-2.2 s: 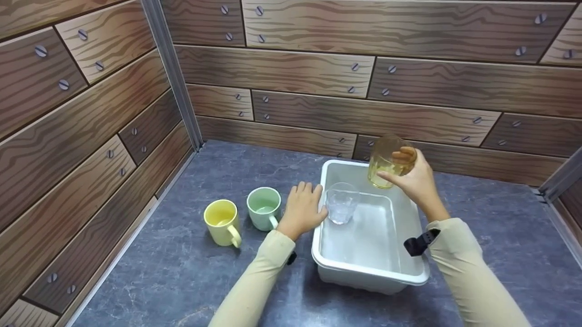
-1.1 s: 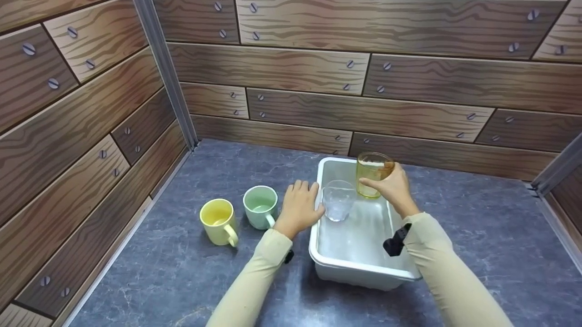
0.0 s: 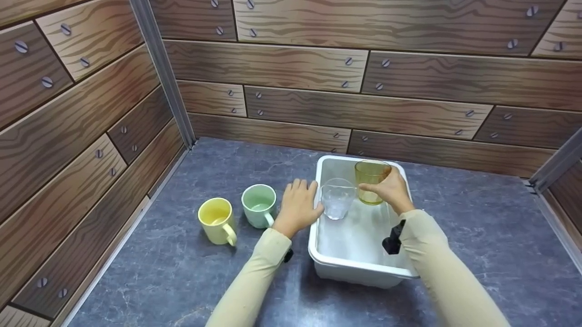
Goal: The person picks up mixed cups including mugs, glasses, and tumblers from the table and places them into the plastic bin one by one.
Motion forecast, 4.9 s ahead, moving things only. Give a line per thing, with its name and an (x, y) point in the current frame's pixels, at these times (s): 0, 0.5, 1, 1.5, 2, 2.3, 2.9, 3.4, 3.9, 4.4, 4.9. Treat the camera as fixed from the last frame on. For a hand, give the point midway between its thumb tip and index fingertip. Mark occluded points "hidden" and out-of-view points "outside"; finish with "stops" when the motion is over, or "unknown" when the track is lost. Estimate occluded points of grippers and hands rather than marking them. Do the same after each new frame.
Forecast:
yellow translucent tumbler: (371, 183) (371, 186) (371, 191) (372, 195) (373, 200) stops
right hand: (378, 182) (378, 183) (379, 187) (379, 191) (378, 195) (374, 195) (373, 200) (372, 201) (369, 200) (367, 199) (370, 190)

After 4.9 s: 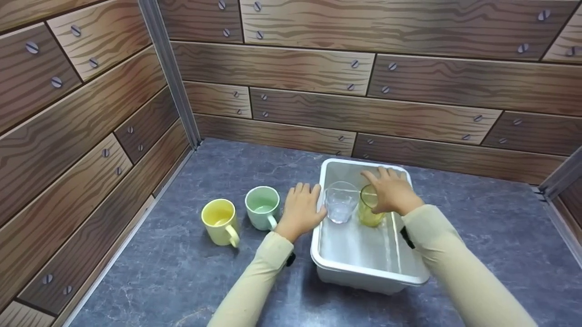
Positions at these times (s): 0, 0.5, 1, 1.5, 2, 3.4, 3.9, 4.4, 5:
left hand: (328, 203) (328, 202) (328, 202) (329, 202) (328, 202) (328, 200) (311, 195) (285, 195) (270, 203)
right hand: (374, 195) (394, 186) (417, 204) (418, 216) (417, 219) stops

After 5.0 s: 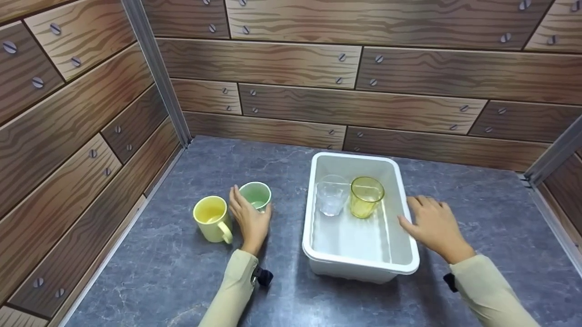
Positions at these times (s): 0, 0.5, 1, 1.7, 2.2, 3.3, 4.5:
left hand: (262, 198) (260, 204) (260, 202) (259, 211) (261, 217) (274, 218) (263, 218)

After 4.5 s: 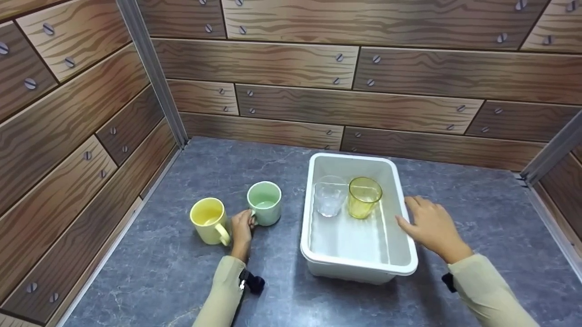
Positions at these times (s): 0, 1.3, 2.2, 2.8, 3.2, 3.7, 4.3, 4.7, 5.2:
light green mug: (265, 203) (271, 205) (273, 205) (278, 203) stops
left hand: (260, 220) (259, 210) (262, 212) (270, 217) (268, 213) (270, 210) (274, 206) (269, 206) (267, 204)

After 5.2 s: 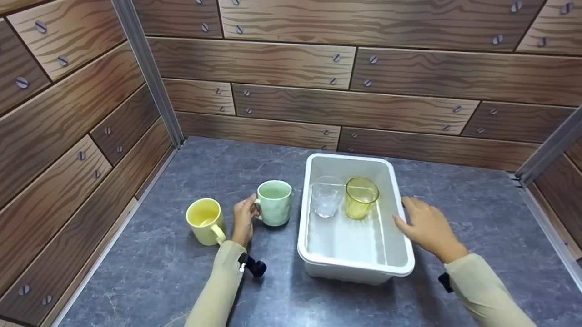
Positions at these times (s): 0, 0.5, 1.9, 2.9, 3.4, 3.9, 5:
light green mug: (275, 203) (278, 206) (277, 190) (284, 179) (298, 175) (314, 175) (352, 182)
left hand: (264, 205) (263, 204) (258, 197) (259, 185) (271, 179) (287, 176) (331, 174)

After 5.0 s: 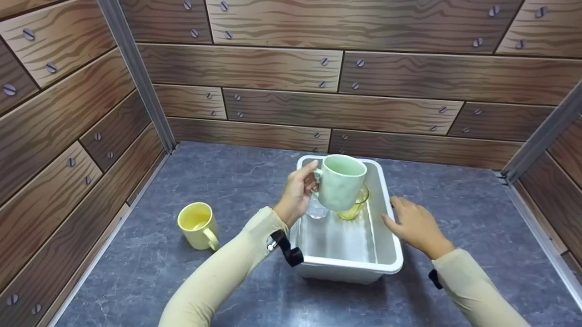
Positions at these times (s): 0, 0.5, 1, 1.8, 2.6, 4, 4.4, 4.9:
light green mug: (341, 183) (348, 194) (347, 201) (349, 207) (350, 216) hidden (348, 232) (349, 234)
left hand: (320, 175) (333, 181) (337, 189) (341, 197) (351, 200) unknown

